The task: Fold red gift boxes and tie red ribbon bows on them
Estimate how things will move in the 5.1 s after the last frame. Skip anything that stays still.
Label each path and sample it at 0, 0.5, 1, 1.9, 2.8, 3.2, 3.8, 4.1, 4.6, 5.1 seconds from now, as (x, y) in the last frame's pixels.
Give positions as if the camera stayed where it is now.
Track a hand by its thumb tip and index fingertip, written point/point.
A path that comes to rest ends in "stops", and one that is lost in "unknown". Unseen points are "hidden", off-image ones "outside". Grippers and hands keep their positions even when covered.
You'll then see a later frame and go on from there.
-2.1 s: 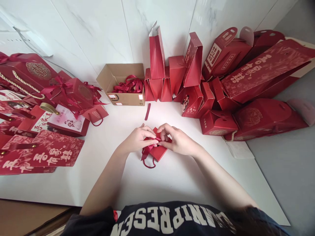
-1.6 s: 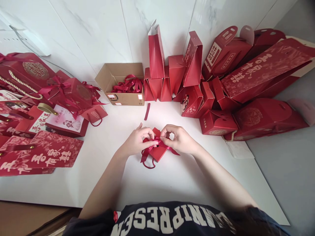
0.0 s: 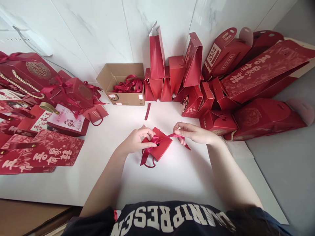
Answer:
left hand: (157, 145)/(154, 141) (157, 146)/(156, 142) (157, 146)/(157, 142) (157, 143)/(157, 144) (149, 141)/(147, 144) (138, 136)/(134, 151) (143, 147)/(142, 151) (148, 148)/(151, 150) (159, 145)/(158, 146) (158, 145)/(157, 144)
right hand: (176, 133)/(178, 137) (166, 137)/(175, 140) (166, 142)/(161, 142) (162, 146)/(157, 139) (176, 139)/(180, 140) (169, 130)/(173, 145) (168, 142)/(173, 146) stops

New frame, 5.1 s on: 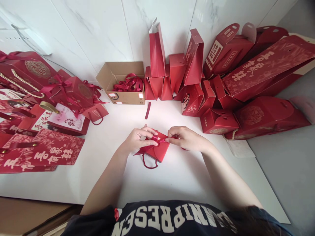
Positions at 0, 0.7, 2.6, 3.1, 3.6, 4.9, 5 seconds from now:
left hand: (158, 144)/(158, 143) (157, 144)/(158, 142) (160, 142)/(159, 142) (159, 143)/(159, 142) (159, 143)/(159, 141) (140, 141)/(137, 150) (144, 141)/(139, 151)
right hand: (167, 139)/(174, 144) (162, 141)/(155, 142) unknown

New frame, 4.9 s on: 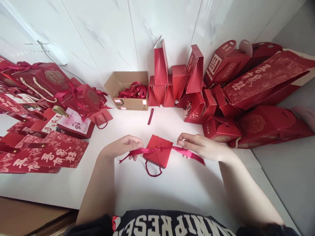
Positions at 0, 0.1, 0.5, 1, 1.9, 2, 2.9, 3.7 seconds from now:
small square red gift box with cord handles: (158, 151) (158, 151) (163, 156) (173, 166) (174, 168) (174, 168) (176, 164) (176, 164)
red satin ribbon: (157, 150) (158, 150) (162, 153) (173, 164) (173, 166) (174, 165) (173, 162) (177, 161)
small red gift box with white rounded flap: hidden hidden hidden hidden outside outside hidden (175, 106)
left hand: (143, 145)/(139, 155) (147, 146)/(142, 156) (151, 150)/(145, 156) (160, 160)/(153, 166) (162, 166)/(155, 170) (161, 163)/(154, 169) unknown
right hand: (181, 143)/(183, 149) (174, 142)/(177, 149) (175, 153)/(182, 157) (191, 164)/(199, 170) (185, 162)/(196, 168) (186, 162)/(195, 168) (188, 157)/(195, 162) (194, 145)/(191, 142)

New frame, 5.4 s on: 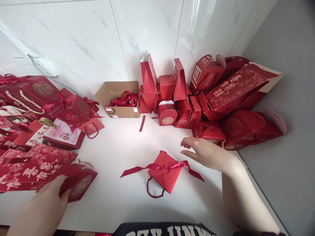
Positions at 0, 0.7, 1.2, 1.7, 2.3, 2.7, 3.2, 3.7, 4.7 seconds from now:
red petal-top gift box with red cord: hidden (26, 188) (26, 188) (114, 151) (170, 128) (167, 127) stops
tall red gift box with gold rope handles: hidden hidden hidden hidden hidden (57, 195) (69, 187) (118, 167) (219, 126)
right hand: (185, 150)/(185, 151) (193, 139)/(195, 139) (192, 128)/(188, 125) (192, 128)/(188, 125) (188, 130)/(187, 129) (188, 131)/(188, 130) (188, 132)/(188, 131) (193, 128)/(191, 126) (227, 124)/(229, 106)

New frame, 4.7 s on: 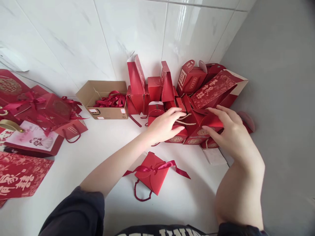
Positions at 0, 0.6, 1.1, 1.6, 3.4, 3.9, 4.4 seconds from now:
small square red gift box with cord handles: (152, 172) (151, 173) (147, 175) (149, 175) (144, 164) stops
red satin ribbon: (153, 169) (151, 171) (147, 171) (148, 172) (144, 162) stops
red gift box with cream label: hidden hidden hidden (2, 207) (89, 164) (84, 137) (84, 137)
red gift box with rounded flaps and gold emblem: hidden hidden hidden hidden outside outside (43, 198)
left hand: (182, 127)/(187, 116) (145, 172)/(143, 161) (139, 164)/(128, 175) (137, 168)/(127, 174) (88, 170)/(91, 168) (77, 152)/(68, 138) (55, 192)/(48, 193)
right hand: (208, 125)/(209, 108) (160, 170)/(164, 162) (154, 168)/(162, 166) (157, 169)/(165, 171) (157, 158)/(166, 163) stops

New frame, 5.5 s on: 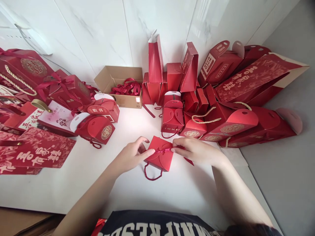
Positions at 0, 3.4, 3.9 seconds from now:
red gift box with cream label: (106, 108) (102, 109) (135, 118)
red gift box with rounded flaps and gold emblem: (94, 128) hidden (306, 94)
left hand: (152, 148)/(148, 146) (115, 117)/(82, 108) (135, 134)/(128, 105)

